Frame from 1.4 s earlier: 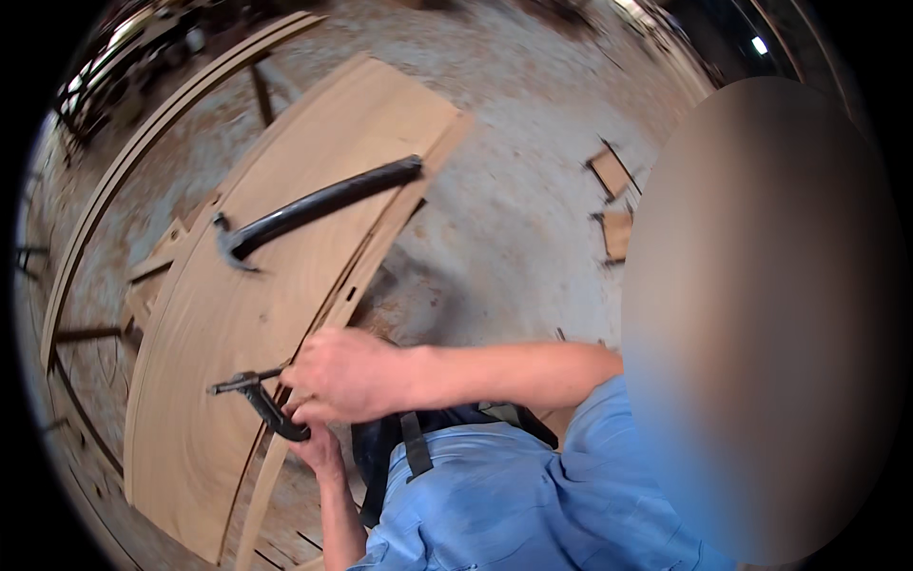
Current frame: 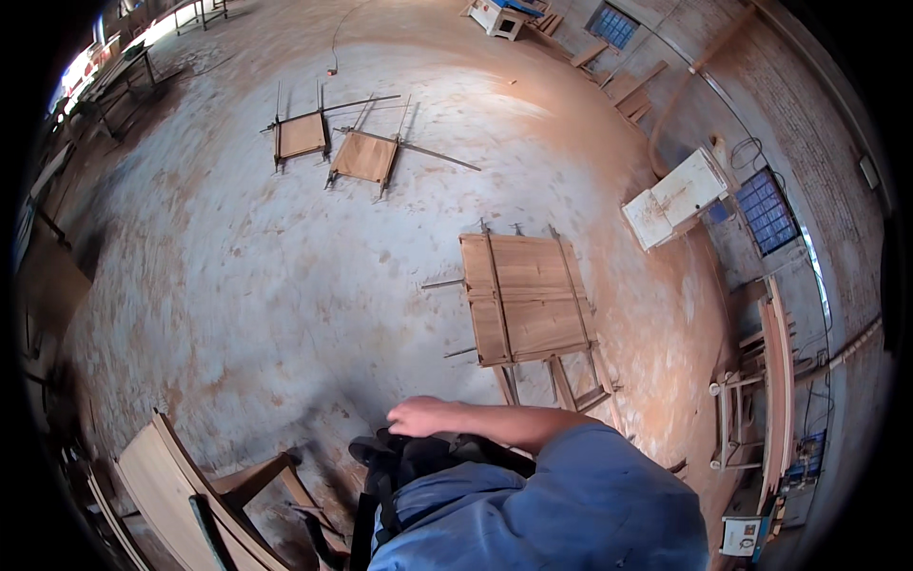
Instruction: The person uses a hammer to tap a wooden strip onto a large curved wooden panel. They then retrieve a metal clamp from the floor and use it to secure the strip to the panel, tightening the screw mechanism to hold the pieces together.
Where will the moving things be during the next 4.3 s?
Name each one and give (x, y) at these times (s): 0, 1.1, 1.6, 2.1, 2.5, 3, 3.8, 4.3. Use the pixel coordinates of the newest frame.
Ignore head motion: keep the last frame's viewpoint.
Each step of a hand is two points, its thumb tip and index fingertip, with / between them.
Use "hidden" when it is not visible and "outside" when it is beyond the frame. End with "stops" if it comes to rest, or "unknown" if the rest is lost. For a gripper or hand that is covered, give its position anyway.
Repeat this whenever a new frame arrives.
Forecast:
dark metal C-clamp: (379, 457) (366, 228) (391, 153) (414, 165) (409, 198) (387, 233) (352, 315) (434, 435)
left hand: (336, 542)/(331, 538) (322, 256)/(323, 254) (370, 156)/(370, 156) (392, 162)/(393, 156) (390, 193)/(403, 198) (376, 222)/(385, 226) (351, 295)/(353, 310) (423, 411)/(429, 415)
right hand: (399, 432)/(405, 425) (404, 194)/(402, 201) (440, 148)/(429, 162) (452, 178)/(448, 187) (429, 256)/(438, 263) (355, 286)/(348, 283) (277, 363)/(292, 364) (405, 477)/(409, 478)

